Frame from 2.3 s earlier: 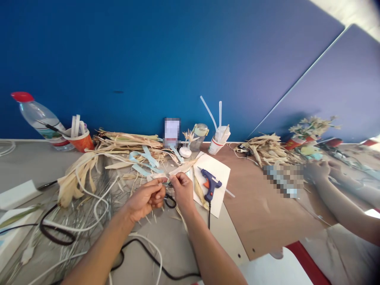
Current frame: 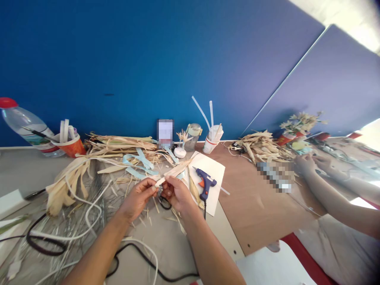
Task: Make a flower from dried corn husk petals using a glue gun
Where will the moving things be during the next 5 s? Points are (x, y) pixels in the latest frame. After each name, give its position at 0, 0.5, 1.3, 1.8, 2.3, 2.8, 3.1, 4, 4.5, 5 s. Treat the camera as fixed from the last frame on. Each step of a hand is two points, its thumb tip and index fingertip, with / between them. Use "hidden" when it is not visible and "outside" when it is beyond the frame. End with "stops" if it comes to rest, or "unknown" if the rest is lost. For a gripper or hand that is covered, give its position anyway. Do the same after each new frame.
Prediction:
blue hot glue gun: (205, 181) (205, 181) (205, 181) (205, 181) (205, 181) (204, 179) (213, 174) (176, 178) (173, 182) (171, 184)
corn husk petal on thin stem: (160, 181) (150, 172) (145, 172) (146, 172) (145, 172) (150, 177) (149, 176) (143, 177) (146, 180) (144, 181)
left hand: (159, 187)/(157, 188) (149, 180)/(148, 180) (146, 180)/(142, 180) (146, 181)/(142, 182) (146, 181)/(144, 181) (148, 183)/(146, 184) (147, 182)/(146, 183) (142, 182)/(140, 184) stops
right hand: (166, 177)/(166, 183) (168, 175)/(168, 179) (163, 183)/(164, 186) (159, 181)/(158, 183) (190, 187)/(188, 189) (199, 185)/(206, 186) (209, 178)/(211, 183) (176, 189)/(168, 184) (173, 191)/(169, 191) (170, 191)/(170, 196)

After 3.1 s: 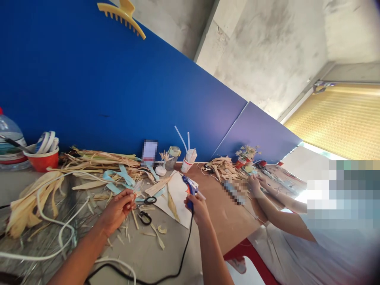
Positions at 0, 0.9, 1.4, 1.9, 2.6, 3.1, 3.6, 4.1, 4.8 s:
blue hot glue gun: (190, 188) (162, 188) (159, 193) (156, 195) (157, 195) (157, 195) (156, 195) (159, 193) (177, 189)
corn husk petal on thin stem: (137, 188) (131, 190) (132, 194) stops
right hand: (187, 192)/(188, 197) (163, 197)/(155, 195) (159, 201)/(153, 204) (156, 201)/(155, 208) unknown

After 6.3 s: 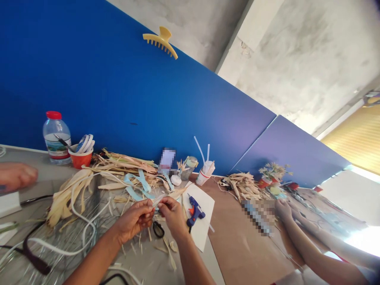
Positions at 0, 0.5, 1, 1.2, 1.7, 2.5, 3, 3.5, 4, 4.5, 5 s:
left hand: (155, 207)/(149, 209) (158, 207)/(151, 212) (159, 208)/(152, 213) (160, 208)/(153, 213) (161, 207)/(154, 213) (159, 206)/(158, 209) (158, 209)/(155, 213) (161, 209)/(159, 209) (161, 207)/(160, 208) (159, 204)/(158, 207) (160, 206)/(157, 209)
right hand: (160, 205)/(158, 205) (158, 209)/(158, 209) (159, 208)/(158, 208) (158, 209)/(158, 208) (159, 207)/(159, 209) (161, 206)/(162, 205) (168, 200)/(164, 203) (168, 198)/(166, 206) (168, 197)/(166, 205) (164, 203)/(164, 201) (159, 207)/(160, 207)

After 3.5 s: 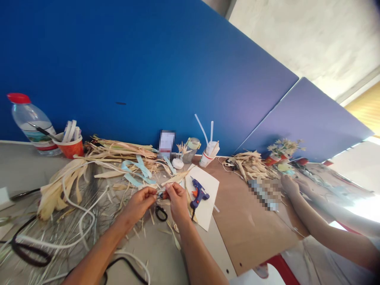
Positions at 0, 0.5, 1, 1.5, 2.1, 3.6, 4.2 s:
left hand: (160, 196)/(158, 195) (160, 194)/(159, 194) (157, 191)/(156, 194) (158, 194)/(156, 196) (158, 194)/(154, 198) (159, 197)/(156, 200) (157, 198)/(154, 202)
right hand: (167, 184)/(165, 192) (167, 184)/(165, 192) (162, 190)/(162, 188) (158, 194)/(158, 194) (157, 194)/(157, 194) (162, 189)/(164, 197) (163, 188)/(165, 195)

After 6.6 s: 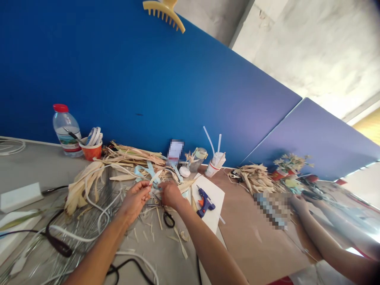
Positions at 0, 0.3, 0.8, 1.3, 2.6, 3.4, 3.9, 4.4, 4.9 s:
corn husk petal on thin stem: (154, 178) (156, 178) (156, 178) (159, 179) (167, 184) (168, 185) (163, 182) stops
short corn husk piece: hidden hidden (166, 183) (175, 187) (174, 188) (172, 197) (168, 198) (172, 192) (167, 195)
left hand: (153, 187)/(151, 185) (154, 187)/(152, 186) (153, 185)/(151, 187) (158, 189)/(155, 187) (167, 194)/(164, 195) (169, 196)/(164, 199) (165, 192)/(162, 195) (166, 193)/(162, 192) (167, 194)/(164, 193)
right hand: (163, 193)/(159, 189) (167, 192)/(162, 189) (168, 191)/(165, 191) (172, 194)/(175, 194) (167, 197)/(169, 197) (182, 197)/(181, 194) (172, 194)/(173, 198) (171, 195)/(175, 196) (167, 200)/(169, 198)

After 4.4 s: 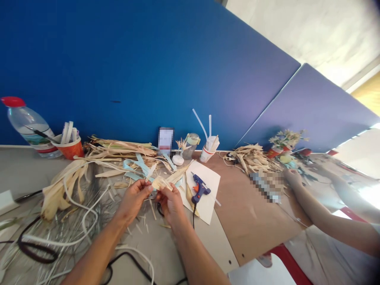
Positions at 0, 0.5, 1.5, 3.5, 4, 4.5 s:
black-handled scissors: (160, 208) (160, 208) (160, 208) (168, 196) (164, 190) (147, 203)
corn husk petal on thin stem: (151, 172) (153, 173) (154, 173) (126, 170) (127, 170) (124, 170)
short corn husk piece: (161, 184) (156, 187) (159, 184) (136, 177) stops
left hand: (154, 186)/(151, 185) (155, 186)/(153, 185) (156, 186)/(154, 188) (135, 177)/(133, 183) (136, 177)/(135, 182) (135, 177)/(132, 183)
right hand: (160, 187)/(165, 187) (156, 192)/(158, 190) (155, 189)/(156, 189) (167, 199)/(164, 188) (164, 190)/(158, 186) (140, 209)/(140, 201)

